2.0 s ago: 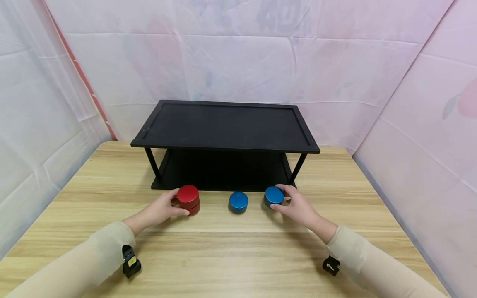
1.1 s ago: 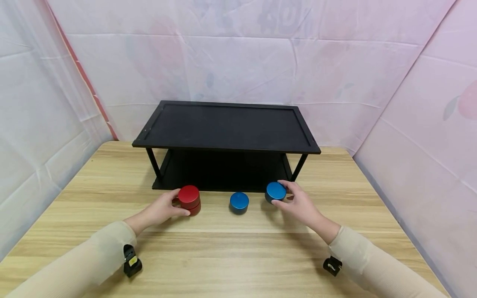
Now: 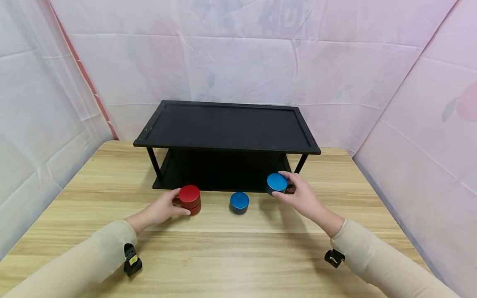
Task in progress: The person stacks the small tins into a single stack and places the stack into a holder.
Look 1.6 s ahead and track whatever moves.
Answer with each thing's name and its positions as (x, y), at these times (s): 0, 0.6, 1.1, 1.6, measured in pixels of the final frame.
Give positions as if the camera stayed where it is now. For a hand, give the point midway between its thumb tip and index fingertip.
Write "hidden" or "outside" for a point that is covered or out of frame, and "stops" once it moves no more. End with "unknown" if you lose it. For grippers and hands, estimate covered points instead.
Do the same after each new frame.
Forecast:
small round blue tin: (277, 184) (278, 180) (271, 181) (266, 181)
right hand: (281, 184) (283, 180) (276, 181) (270, 181)

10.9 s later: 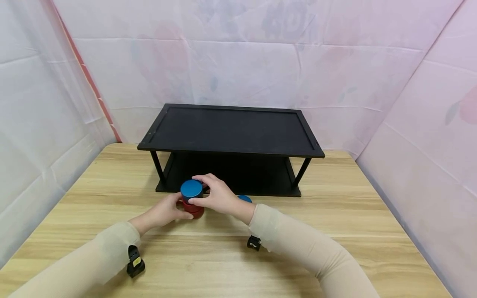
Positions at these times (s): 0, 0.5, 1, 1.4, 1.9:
right hand: (193, 190) (195, 190) (208, 194) (224, 195) (243, 195)

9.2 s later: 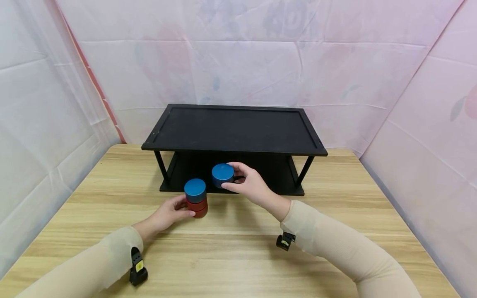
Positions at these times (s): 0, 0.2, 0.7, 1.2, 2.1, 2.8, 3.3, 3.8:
small round blue tin: (223, 175) (220, 176) (214, 177) (205, 177) (195, 181) stops
right hand: (229, 176) (226, 176) (220, 177) (210, 177) (200, 181) (203, 186) (208, 201) (203, 206)

